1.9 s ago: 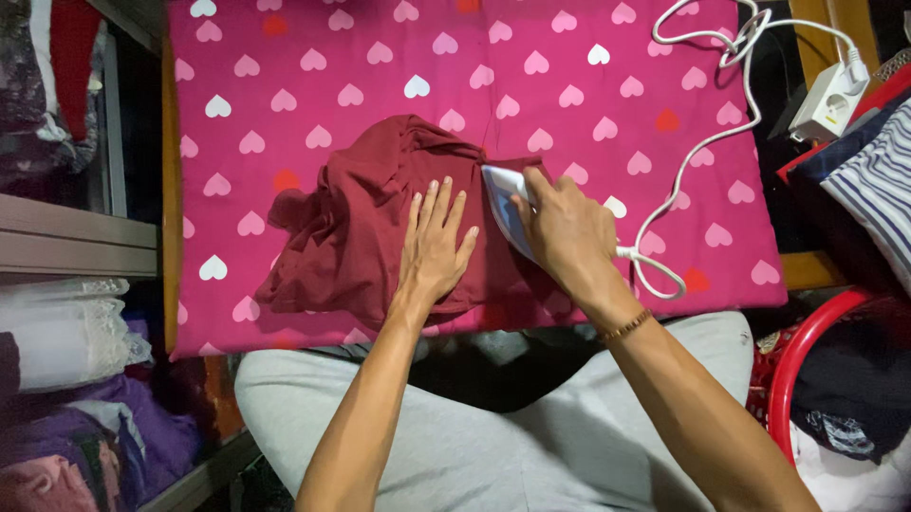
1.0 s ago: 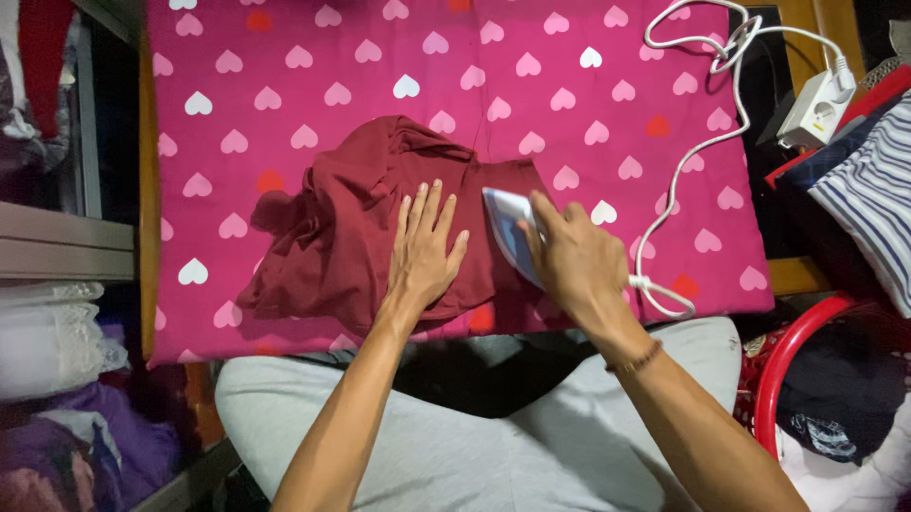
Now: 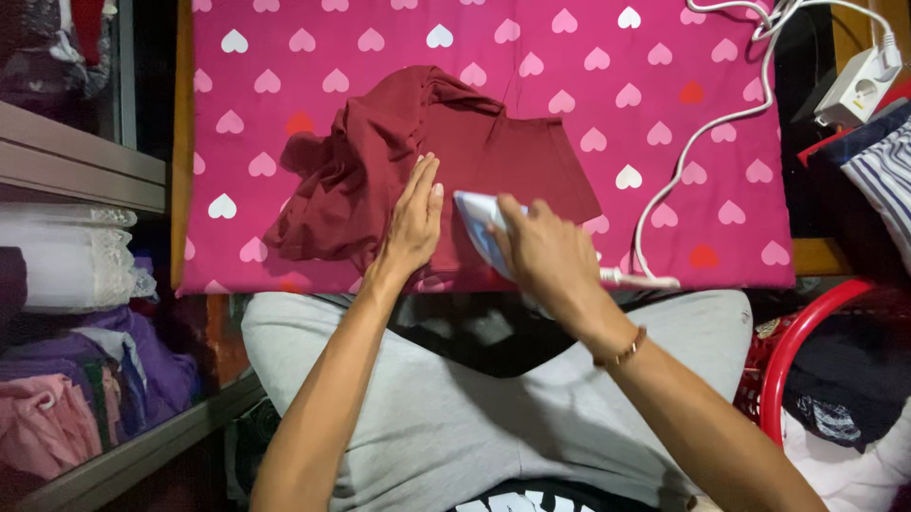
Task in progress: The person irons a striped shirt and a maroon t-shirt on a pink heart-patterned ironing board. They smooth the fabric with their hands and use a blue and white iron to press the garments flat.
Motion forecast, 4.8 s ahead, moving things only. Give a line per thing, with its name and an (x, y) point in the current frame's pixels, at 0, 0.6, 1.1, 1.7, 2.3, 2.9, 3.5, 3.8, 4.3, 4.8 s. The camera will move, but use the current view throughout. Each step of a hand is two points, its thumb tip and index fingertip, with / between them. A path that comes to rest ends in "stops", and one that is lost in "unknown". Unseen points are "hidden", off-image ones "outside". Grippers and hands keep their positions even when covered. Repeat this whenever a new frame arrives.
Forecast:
blue and white iron: (501, 238) (492, 244) (576, 227) (569, 196) (559, 186) (536, 190) (562, 194) (564, 224) (538, 195) (516, 196)
left hand: (437, 189)/(433, 160) (432, 192)/(429, 161) (509, 233)/(491, 181) (509, 236)/(491, 184) (503, 234)/(487, 186) (486, 215)/(484, 187) (510, 233)/(501, 199) (513, 243)/(498, 196) (491, 218)/(483, 187) (452, 203)/(454, 178)
right hand: (490, 227)/(504, 206) (476, 241)/(487, 207) (573, 202)/(589, 188) (563, 168)/(583, 156) (554, 159)/(572, 150) (527, 171)/(544, 155) (555, 180)/(569, 156) (564, 199)/(580, 180) (538, 171)/(554, 138) (515, 180)/(532, 137)

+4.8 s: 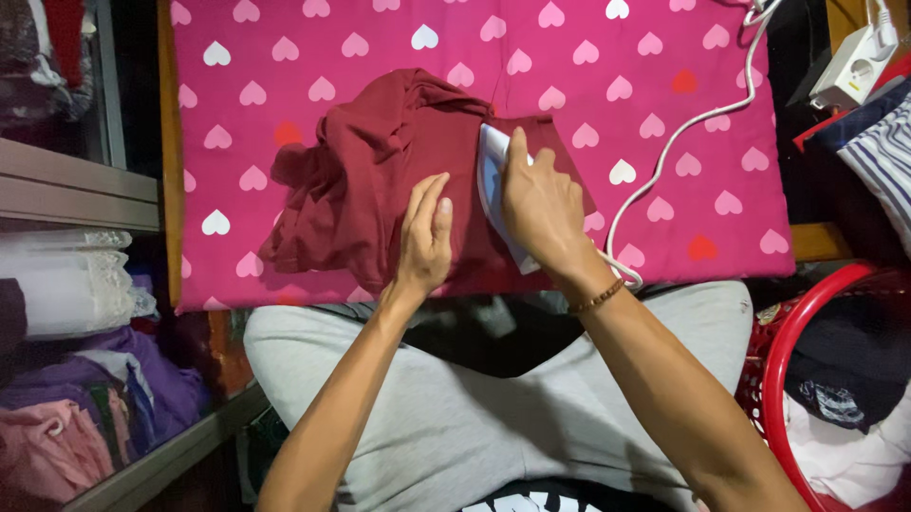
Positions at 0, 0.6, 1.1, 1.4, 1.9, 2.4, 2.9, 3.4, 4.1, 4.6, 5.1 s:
maroon t-shirt: (403, 181) (403, 181) (403, 181) (425, 193) (393, 248) (498, 296) (552, 365) (464, 320) (502, 201) (465, 150) (475, 52)
blue and white iron: (508, 192) (550, 189) (663, 197) (713, 184) (719, 200) stops
left hand: (444, 201)/(445, 176) (515, 222)/(507, 186) (556, 245)/(550, 198) (530, 246)/(530, 215) (472, 253)/(478, 249) (362, 192)/(387, 184) (466, 292)/(475, 283) (306, 243)/(286, 266) (364, 191)/(331, 162) (320, 148)/(328, 128) outside
right hand: (507, 176)/(522, 131) (555, 173)/(561, 131) (686, 164)/(706, 138) (691, 163)/(719, 128) (509, 235)/(469, 185) (592, 225)/(606, 232) (602, 338)/(607, 315) (601, 288)/(602, 244) (660, 189)/(669, 141) (667, 129)/(672, 111) outside

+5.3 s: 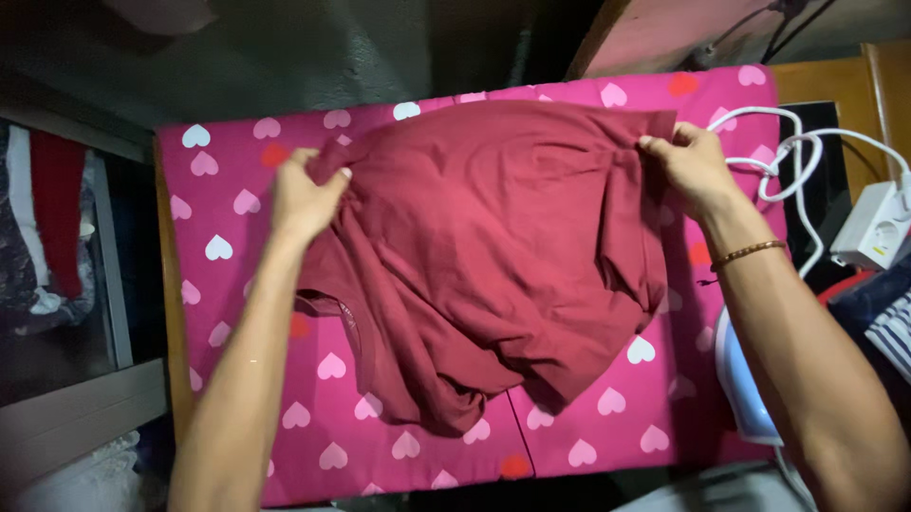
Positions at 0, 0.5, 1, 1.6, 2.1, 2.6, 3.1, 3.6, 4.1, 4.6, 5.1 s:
maroon t-shirt: (484, 249) (492, 255) (488, 249) (486, 228) (504, 247) (506, 262) (506, 260) (513, 254) (507, 256) (499, 279) (481, 290)
left hand: (344, 168)/(323, 153) (339, 148)/(319, 135) (366, 175)/(322, 132) (467, 416)/(468, 392) (407, 433)/(389, 425) (429, 453)/(414, 436) (361, 386)/(333, 369) (292, 361)/(292, 368) (285, 392)/(253, 371) (419, 450)/(405, 441) (539, 475)/(534, 455)
right hand: (648, 138)/(651, 136) (650, 106)/(656, 101) (637, 138)/(686, 105) (621, 320)/(639, 339) (694, 297)/(719, 288) (726, 348)/(748, 317) (563, 403)/(575, 374) outside/(362, 472) (377, 499)/(352, 482) (534, 476)/(537, 459) (661, 453)/(670, 443)

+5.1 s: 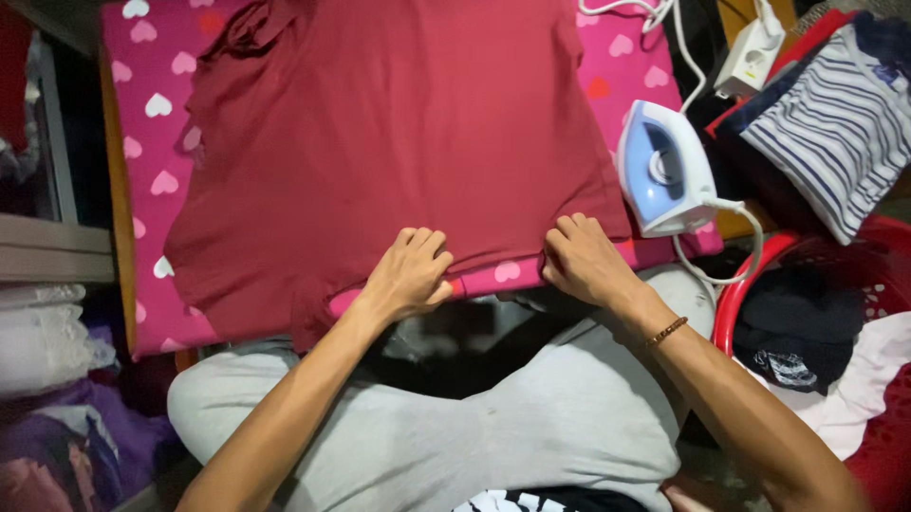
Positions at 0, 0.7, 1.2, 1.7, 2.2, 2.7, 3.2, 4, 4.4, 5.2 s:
blue and white iron: (665, 168) (665, 168) (669, 163) (488, 221) (454, 235) (433, 250) (602, 207) (609, 211) (631, 149) (623, 187)
left hand: (446, 285)/(441, 267) (558, 263)/(559, 238) (554, 275)/(565, 240) (399, 286)/(390, 270) (355, 287)/(349, 278) (363, 299)/(353, 286) (477, 235)/(468, 204) (501, 224)/(478, 180) (513, 223)/(489, 176) (532, 221)/(521, 183)
right hand: (549, 262)/(553, 250) (604, 228)/(620, 209) (682, 157)/(700, 116) (474, 219)/(474, 187) (439, 240)/(448, 207) (412, 260)/(417, 227) (584, 189)/(599, 175) (597, 187)/(606, 168) (622, 119)/(637, 107) (615, 163)/(624, 142)

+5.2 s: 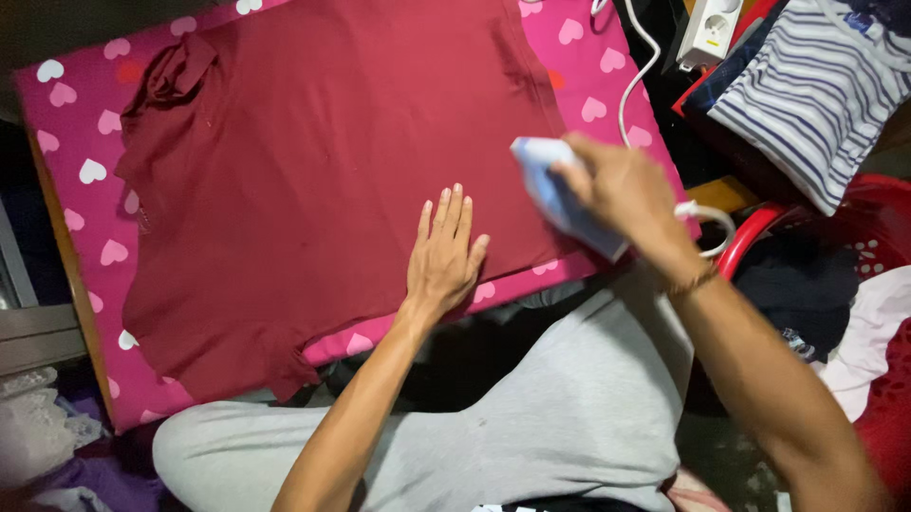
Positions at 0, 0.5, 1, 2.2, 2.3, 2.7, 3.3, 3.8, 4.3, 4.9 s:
maroon t-shirt: (342, 178) (342, 178) (342, 178) (373, 165) (368, 165) (358, 173) (335, 180) (328, 180) (332, 166) (331, 164)
blue and white iron: (567, 195) (568, 177) (449, 182) (178, 239) (176, 238) (188, 267) (174, 303) (164, 316) (132, 302) (134, 315)
left hand: (482, 238)/(465, 199) (433, 229)/(414, 189) (400, 226)/(370, 189) (160, 238)/(141, 239) (151, 233)/(139, 237) (131, 234)/(109, 229) (135, 323)/(67, 308) (120, 311)/(108, 313) (110, 281)/(113, 283) (109, 281)/(115, 280)
right hand: (553, 172)/(562, 146) (551, 147)/(565, 130) (433, 162)/(439, 138) (151, 242)/(150, 210) (149, 240)/(151, 209) (172, 271)/(163, 241) (156, 311)/(150, 279) (138, 321)/(133, 288) (106, 312)/(106, 282) (112, 323)/(106, 295)

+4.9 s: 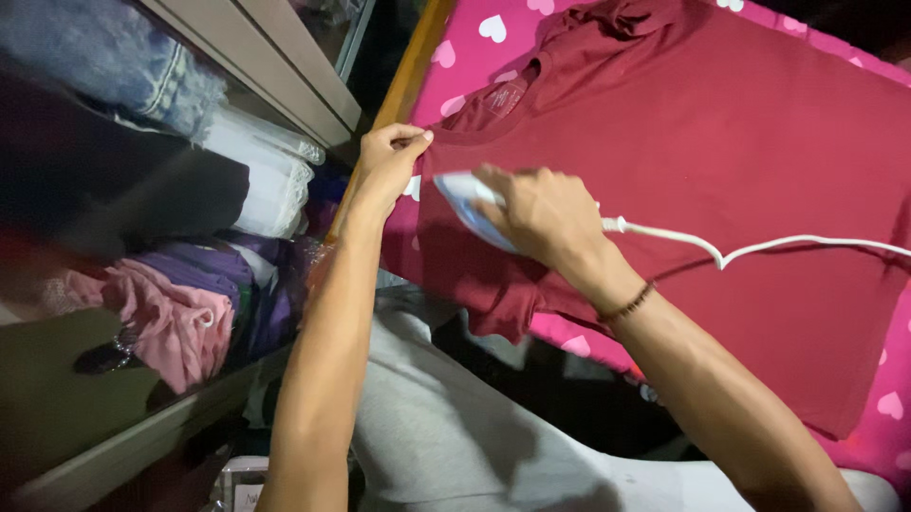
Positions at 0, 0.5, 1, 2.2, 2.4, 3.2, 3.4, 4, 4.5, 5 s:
maroon t-shirt: (669, 192) (662, 199) (668, 201) (648, 203) stops
blue and white iron: (491, 209) (477, 218) (525, 178) (663, 303) (664, 345) (810, 413) (796, 405) (814, 399) (797, 330) (791, 253)
left hand: (430, 136)/(429, 136) (428, 136)/(426, 138) (432, 137)/(429, 138) (577, 238)/(573, 190) (573, 242)/(567, 195) (696, 310)/(700, 257) (705, 319)/(703, 261) (702, 319)/(700, 261) (646, 264)/(639, 211) (632, 251)/(622, 197)
right hand: (474, 203)/(481, 172) (457, 217)/(460, 181) (511, 164)/(524, 134) (650, 290)/(665, 255) (644, 343)/(651, 306) (809, 394)/(829, 366) (798, 402)/(813, 372) (815, 388)/(832, 361) (796, 303)/(814, 281) (796, 218)/(819, 206)

